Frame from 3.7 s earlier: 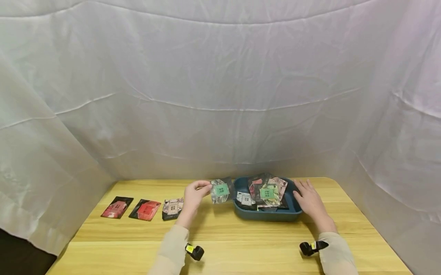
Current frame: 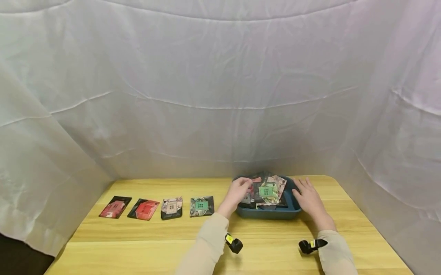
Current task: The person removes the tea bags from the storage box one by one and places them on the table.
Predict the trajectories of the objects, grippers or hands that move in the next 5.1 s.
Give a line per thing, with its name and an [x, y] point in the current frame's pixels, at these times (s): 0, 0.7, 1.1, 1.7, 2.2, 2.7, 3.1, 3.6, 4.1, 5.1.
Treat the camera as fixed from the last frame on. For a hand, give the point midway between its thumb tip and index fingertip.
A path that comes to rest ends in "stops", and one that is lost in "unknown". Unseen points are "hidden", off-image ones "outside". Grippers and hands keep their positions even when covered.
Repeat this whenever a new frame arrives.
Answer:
light green label tea bag: [267, 192] [267, 192] [267, 193] [267, 190] [263, 190] [255, 188] [245, 185] [224, 185] [197, 192] [137, 214]
left hand: [253, 181] [259, 189] [258, 191] [260, 186] [256, 180] [244, 178] [232, 178] [211, 179] [184, 188] [125, 212]

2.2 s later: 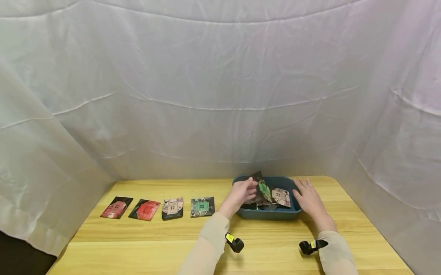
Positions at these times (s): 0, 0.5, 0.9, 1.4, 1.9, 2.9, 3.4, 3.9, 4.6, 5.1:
light green label tea bag: [263, 190] [255, 188] [246, 186] [224, 185] [197, 192] [138, 214] [112, 227] [102, 237] stops
left hand: [256, 181] [244, 179] [233, 179] [211, 179] [185, 188] [126, 212] [99, 223] [90, 232] [85, 219] [108, 197]

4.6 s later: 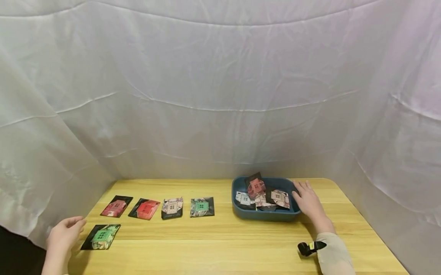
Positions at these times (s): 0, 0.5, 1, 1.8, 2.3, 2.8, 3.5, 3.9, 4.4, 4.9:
red label tea bag: [256, 186] [256, 186] [256, 186] [256, 186] [256, 186] [256, 186] [256, 185] [254, 186] [244, 186] [229, 188]
left hand: [85, 217] [109, 196] [141, 180] [194, 171] [225, 173] [248, 178] [252, 178] [246, 176] [231, 176] [215, 179]

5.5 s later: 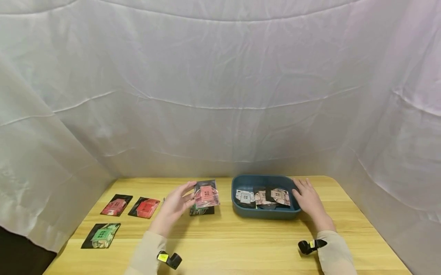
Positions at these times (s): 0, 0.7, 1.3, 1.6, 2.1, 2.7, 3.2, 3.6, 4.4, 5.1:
red label tea bag: [207, 194] [171, 214] [142, 230] [136, 234] stops
left hand: [194, 183] [164, 199] [138, 210] [134, 214] [132, 211] [148, 193] [170, 181] [197, 173] [246, 177] [265, 185]

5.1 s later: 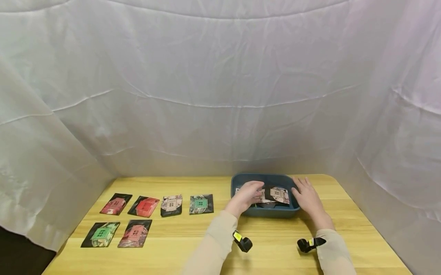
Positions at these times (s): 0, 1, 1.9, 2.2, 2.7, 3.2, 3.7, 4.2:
pale pink label tea bag: [277, 195] [277, 195] [278, 195] [275, 195] [268, 193] [262, 189] [249, 182] [225, 184]
left hand: [265, 183] [268, 185] [269, 184] [266, 183] [257, 184] [252, 180] [237, 178] [212, 181]

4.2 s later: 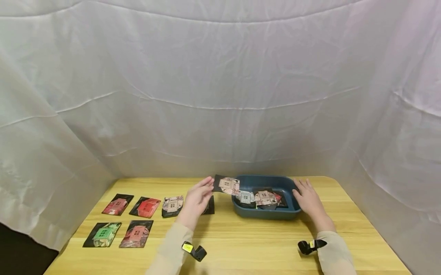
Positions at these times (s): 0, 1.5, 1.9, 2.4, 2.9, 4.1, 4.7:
pale pink label tea bag: [226, 185] [170, 224] [169, 228] [167, 230] [170, 233] stops
left hand: [213, 182] [158, 219] [157, 223] [154, 223] [151, 214] [208, 183] [236, 180]

